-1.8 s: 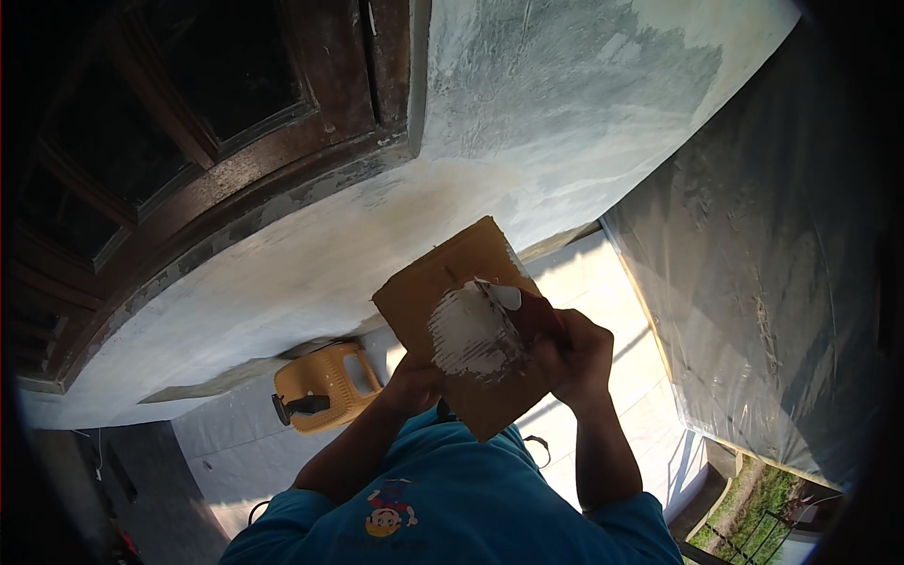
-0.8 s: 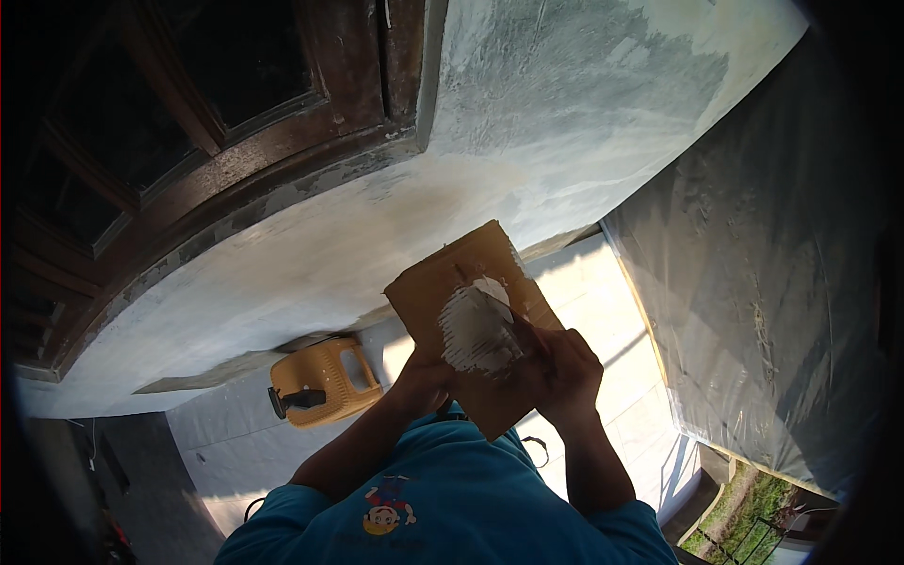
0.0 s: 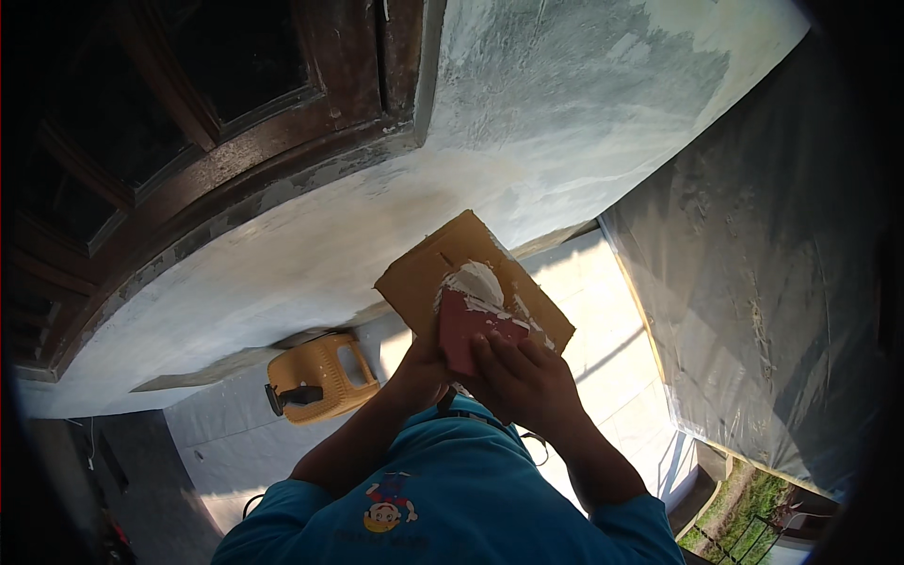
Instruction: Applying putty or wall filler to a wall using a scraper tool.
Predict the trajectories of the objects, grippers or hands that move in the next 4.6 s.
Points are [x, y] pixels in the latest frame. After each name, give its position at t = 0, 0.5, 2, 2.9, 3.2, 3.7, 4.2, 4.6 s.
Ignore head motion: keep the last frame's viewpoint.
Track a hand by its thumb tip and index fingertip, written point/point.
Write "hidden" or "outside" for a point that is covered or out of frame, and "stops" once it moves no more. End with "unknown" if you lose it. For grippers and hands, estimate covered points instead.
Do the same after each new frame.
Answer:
red plastic scraper: [479, 333] [523, 312] [532, 306] [600, 302] [593, 313] [570, 326] [538, 332] [516, 313]
left hand: [469, 362]/[470, 308] [450, 379]/[464, 336] [453, 385]/[465, 342] [450, 379]/[463, 337] [455, 378]/[465, 332] [464, 376]/[470, 330] [458, 369]/[464, 329] [459, 377]/[473, 330]
right hand: [477, 380]/[483, 338] [549, 341]/[545, 315] [543, 332]/[541, 303] [615, 325]/[612, 301] [605, 332]/[604, 310] [578, 339]/[578, 314] [556, 344]/[552, 318] [531, 324]/[523, 297]

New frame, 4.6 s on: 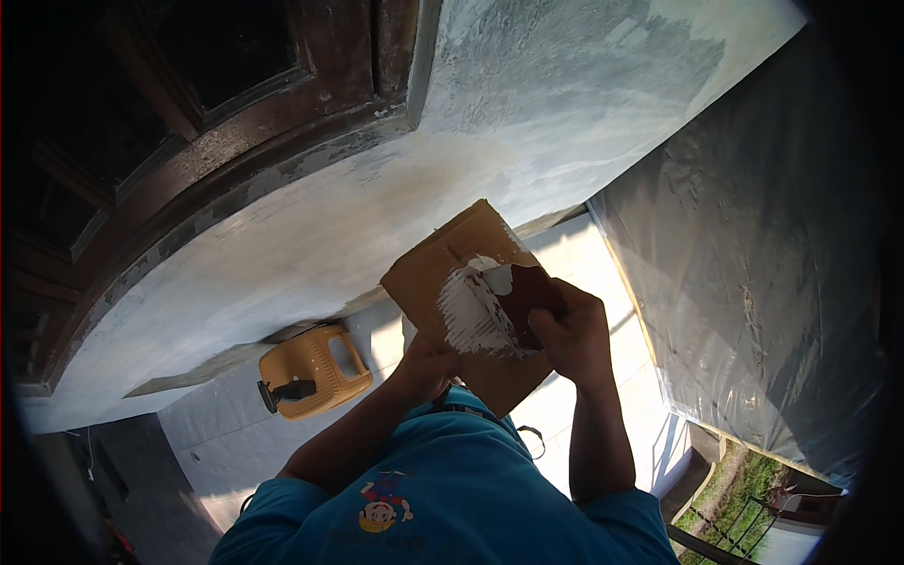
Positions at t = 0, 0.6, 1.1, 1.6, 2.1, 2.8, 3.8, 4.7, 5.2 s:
brown cardboard putty palette: [480, 302] [477, 302] [476, 301] [466, 297] [468, 281] [479, 249] [432, 269] [424, 278] [434, 270]
red plastic scraper: [520, 301] [509, 290] [466, 301] [538, 293] [544, 273] outside hidden hidden outside
left hand: [463, 366]/[475, 318] [461, 360]/[474, 322] [467, 357]/[473, 310] [440, 357]/[449, 311] [430, 329]/[440, 295] [450, 314]/[448, 270] [382, 323]/[385, 286] [397, 335]/[384, 335] [423, 325]/[408, 332]
right hand: [535, 312]/[526, 284] [519, 297]/[514, 272] [488, 334]/[484, 304] [551, 305]/[543, 283] [562, 288]/[551, 260] outside unknown

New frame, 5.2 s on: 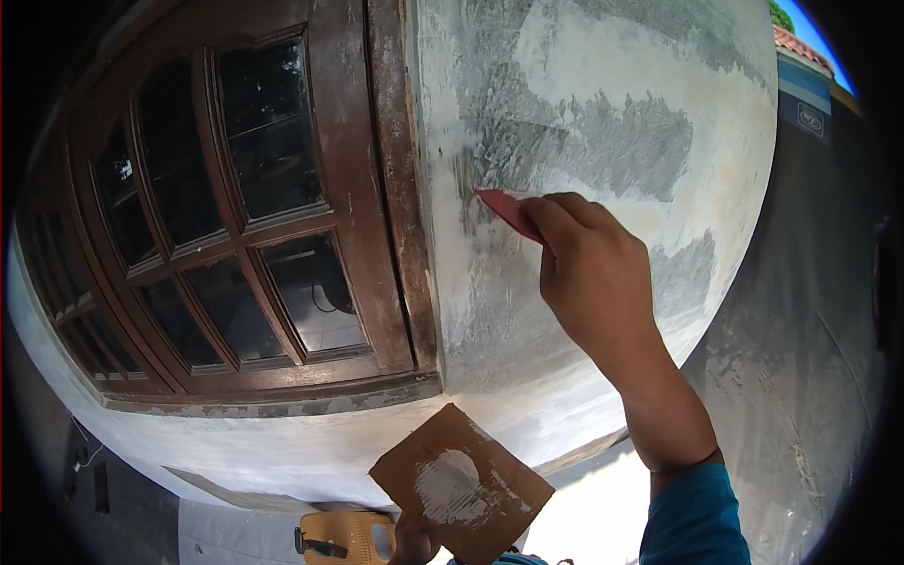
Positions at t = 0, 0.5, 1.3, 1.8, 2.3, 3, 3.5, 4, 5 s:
brown cardboard putty palette: [460, 484] [462, 488] [466, 484] [474, 479] [480, 480] [462, 476] [454, 472] stops
red plastic scraper: [516, 215] [492, 274] [497, 442] [545, 382] [511, 201] [512, 214] [502, 195] [468, 168] [588, 196]
left hand: [443, 523]/[429, 524] [448, 519]/[433, 521] [436, 523]/[444, 498] [447, 524]/[461, 496] [483, 515]/[463, 514] [467, 517]/[443, 517] [457, 519]/[433, 519] [451, 520]/[432, 520] [452, 513]/[435, 515]
right hand: [549, 235]/[534, 211] [526, 292]/[505, 259] [516, 448]/[501, 431] [558, 397]/[547, 374] [495, 251]/[494, 202] [516, 251]/[507, 212] [516, 227]/[500, 195] [475, 205]/[465, 172] [607, 227]/[586, 196]

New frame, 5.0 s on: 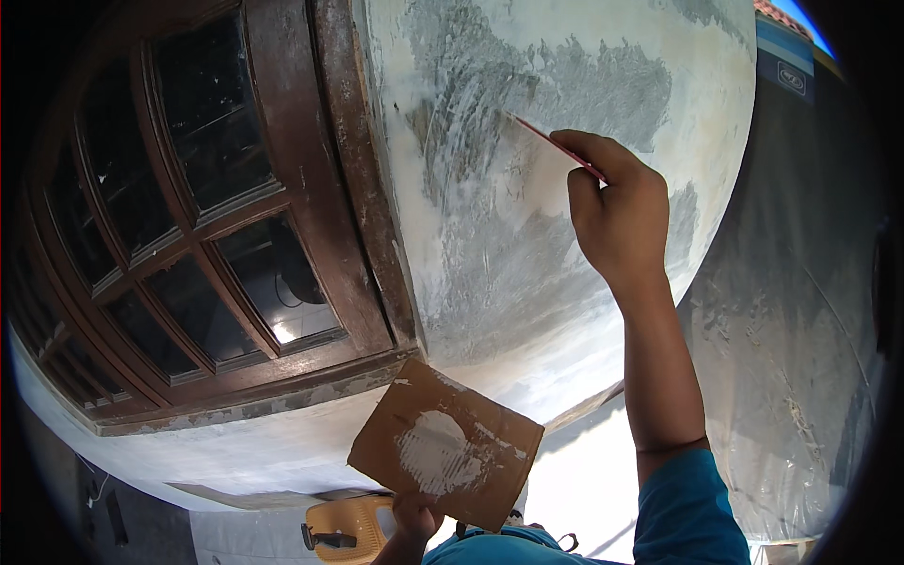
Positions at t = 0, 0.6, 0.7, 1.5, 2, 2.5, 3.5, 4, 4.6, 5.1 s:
brown cardboard putty palette: [446, 445] [451, 448] [452, 449] [472, 456] [519, 461] [573, 438] [599, 408] [587, 406] [609, 375] [595, 392]
red plastic scraper: [559, 147] [519, 313] [514, 327] [507, 460] [532, 473] [600, 454] [632, 426] [632, 409] [695, 166] [641, 161]
left hand: [446, 491]/[430, 495] [444, 493]/[432, 495] [448, 495]/[439, 497] [475, 519]/[483, 492] [515, 512]/[524, 484] [584, 484]/[587, 465] [604, 454]/[609, 438] [586, 447]/[587, 426] [593, 411]/[588, 410] [592, 428]/[593, 433]
right hand: [582, 179]/[556, 147] [544, 321]/[525, 299] [546, 335]/[526, 312] [526, 470]/[517, 460] [548, 491]/[546, 478] [612, 463]/[606, 453] [642, 427]/[639, 419] [642, 416]/[632, 407] [697, 192]/[699, 161] [640, 198]/[638, 164]

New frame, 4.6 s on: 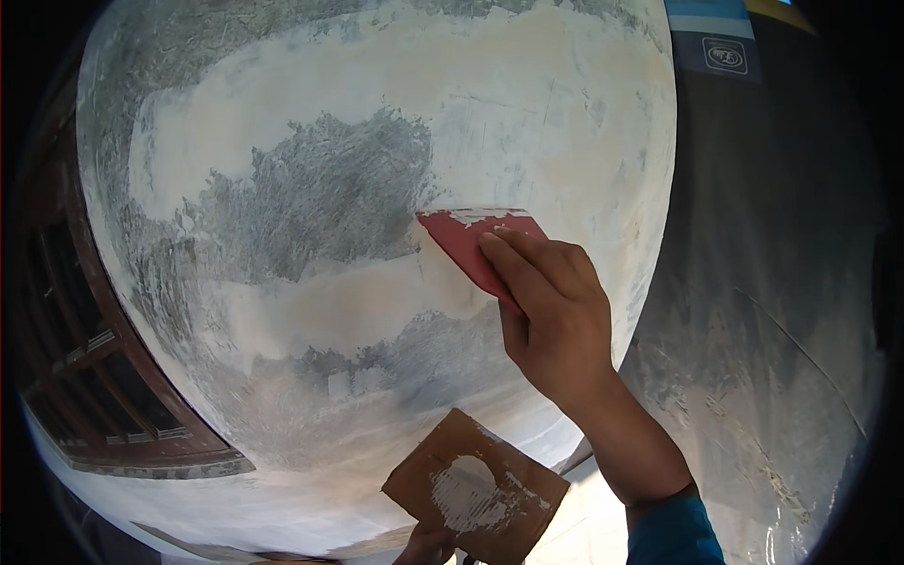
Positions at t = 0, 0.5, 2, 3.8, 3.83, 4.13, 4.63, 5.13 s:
brown cardboard putty palette: [476, 489] [475, 500] [445, 518] stops
red plastic scraper: [489, 250] [424, 257] [406, 255] [400, 229] [413, 186] [391, 273] [407, 159] [422, 89]
left hand: [449, 528]/[447, 525] [467, 537]/[468, 542] [432, 559]/[430, 560] outside/[422, 560] outside/[421, 560] [427, 562]/[422, 554] [422, 557]/[417, 546] [419, 557]/[413, 543]
right hand: [504, 291]/[487, 243] [427, 310]/[412, 266] [438, 264]/[414, 237] [434, 246]/[402, 213] [453, 205]/[418, 171] [375, 314]/[369, 268] [411, 183]/[399, 150] [456, 111]/[440, 99]

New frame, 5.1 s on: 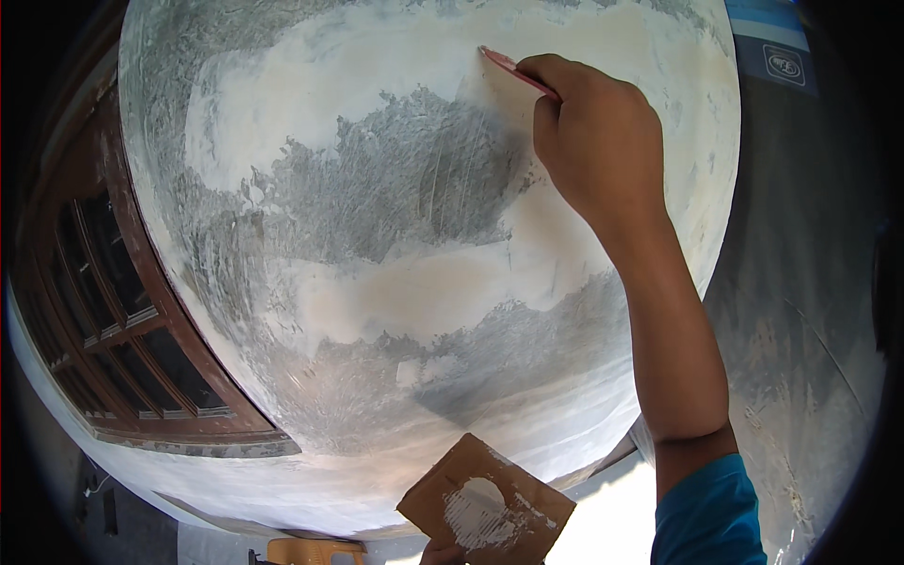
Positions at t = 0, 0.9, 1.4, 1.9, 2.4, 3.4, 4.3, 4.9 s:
red plastic scraper: [520, 76] [457, 285] [472, 209] [500, 117] [508, 128] [476, 217] [549, 188] [555, 154]
left hand: [452, 542]/[449, 528] [448, 543]/[445, 524] [446, 534]/[444, 512] [449, 536]/[448, 511] [449, 541]/[449, 514] [448, 551]/[450, 518] [449, 548]/[446, 529] [458, 547]/[457, 546]
right hand: [554, 101]/[536, 88] [486, 301]/[469, 285] [467, 250]/[450, 203] [525, 149]/[498, 104] [543, 176]/[513, 129] [515, 246]/[484, 206] [564, 218]/[538, 183] [576, 190]/[565, 154]

